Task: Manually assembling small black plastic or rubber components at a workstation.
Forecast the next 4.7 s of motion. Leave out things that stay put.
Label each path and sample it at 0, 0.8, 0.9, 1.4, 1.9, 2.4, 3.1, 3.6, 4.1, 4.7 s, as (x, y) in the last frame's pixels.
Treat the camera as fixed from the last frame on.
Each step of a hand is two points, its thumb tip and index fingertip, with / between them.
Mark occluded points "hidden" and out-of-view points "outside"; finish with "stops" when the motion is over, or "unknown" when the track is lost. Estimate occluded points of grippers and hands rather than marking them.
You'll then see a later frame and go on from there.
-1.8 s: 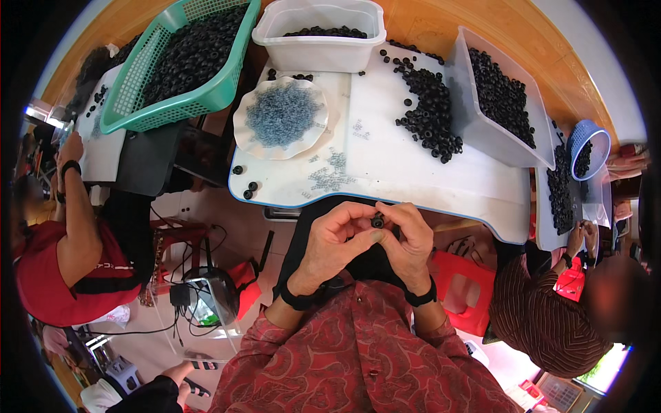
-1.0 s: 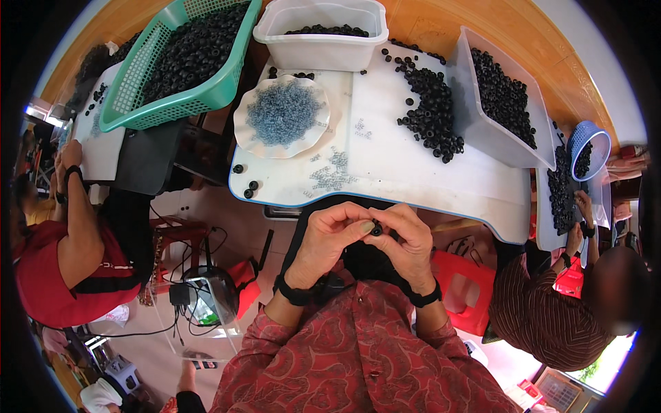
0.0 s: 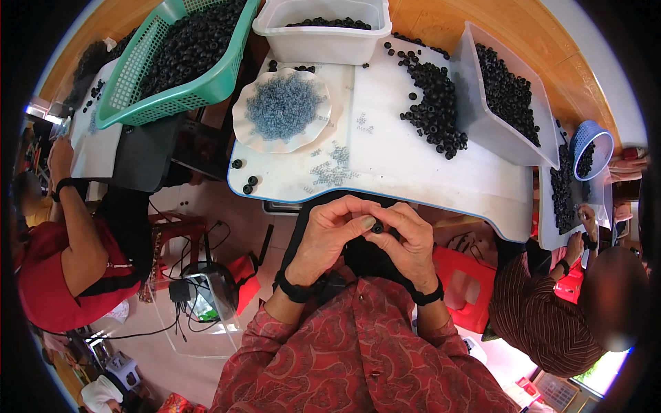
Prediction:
left hand: (370, 219)/(378, 204) (370, 222)/(377, 210) (370, 222)/(377, 210) (370, 221)/(377, 212) (371, 217)/(376, 208) (366, 214)/(365, 203) (368, 218)/(370, 202) (378, 239)/(382, 202) (376, 248)/(384, 210) (379, 238)/(383, 201)
right hand: (370, 236)/(373, 207) (372, 233)/(383, 217) (373, 233)/(385, 221) (372, 236)/(385, 223) (367, 235)/(377, 199) (365, 233)/(371, 205) (366, 233)/(373, 209) (369, 234)/(377, 213) (370, 235)/(378, 218) (373, 226)/(381, 208)

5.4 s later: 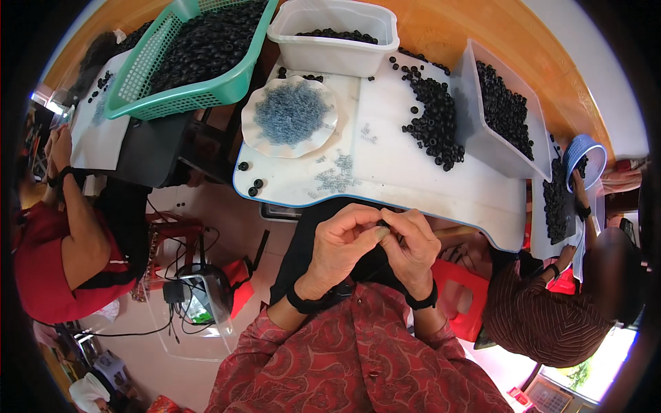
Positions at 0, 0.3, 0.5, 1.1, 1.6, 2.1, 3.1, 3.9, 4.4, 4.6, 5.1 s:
left hand: (380, 234)/(384, 217) (375, 229)/(378, 215) (377, 232)/(381, 219) (369, 229)/(377, 218) (367, 228)/(371, 217) (375, 238)/(378, 216) (369, 228)/(372, 207) (369, 225)/(366, 198) (385, 250)/(384, 199) (387, 249)/(389, 208) (383, 238)/(384, 203)
right hand: (381, 229)/(386, 209) (384, 230)/(382, 211) (387, 230)/(385, 214) (387, 230)/(386, 224) (385, 230)/(384, 218) (389, 230)/(390, 224) (383, 236)/(378, 207) (374, 235)/(370, 214) (375, 233)/(375, 215) (376, 235)/(377, 219) (381, 226)/(376, 211)

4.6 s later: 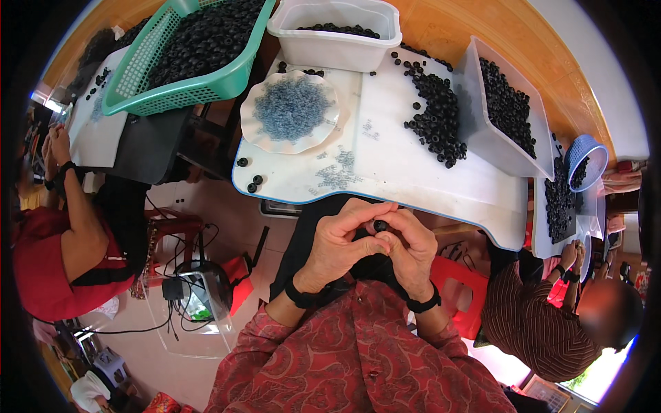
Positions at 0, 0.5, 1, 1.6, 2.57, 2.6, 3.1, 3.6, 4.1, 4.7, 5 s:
left hand: (389, 248)/(391, 206) (385, 237)/(386, 201) (374, 227)/(385, 210) (372, 228)/(376, 211) (377, 235)/(377, 216) (378, 235)/(377, 217) (378, 241)/(382, 226) (382, 242)/(382, 224) (383, 244)/(382, 227) (376, 242)/(381, 223) (376, 243)/(381, 224)
right hand: (378, 233)/(379, 217) (382, 224)/(377, 208) (394, 222)/(384, 205) (396, 222)/(381, 214) (390, 223)/(388, 236) (390, 224)/(389, 236) (387, 235)/(392, 237) (388, 232)/(392, 237) (393, 225)/(390, 250) (397, 225)/(383, 248) (388, 237)/(391, 244)

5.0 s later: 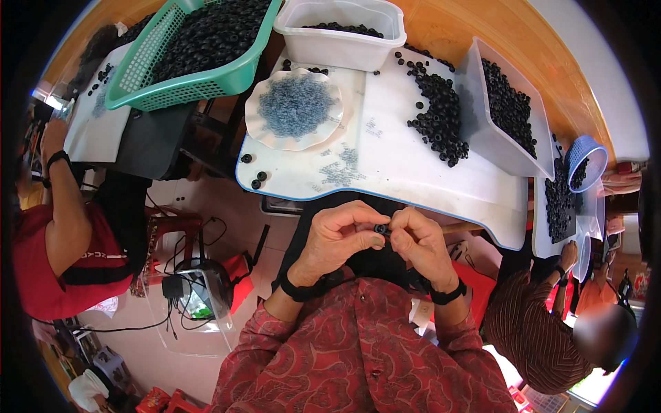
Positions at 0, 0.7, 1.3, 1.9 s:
left hand: (380, 240)/(385, 220) (375, 225)/(383, 199) (383, 243)/(385, 194) (384, 251)/(392, 212)
right hand: (392, 233)/(395, 240) (376, 241)/(386, 210) (375, 243)/(384, 216) (376, 238)/(388, 221)

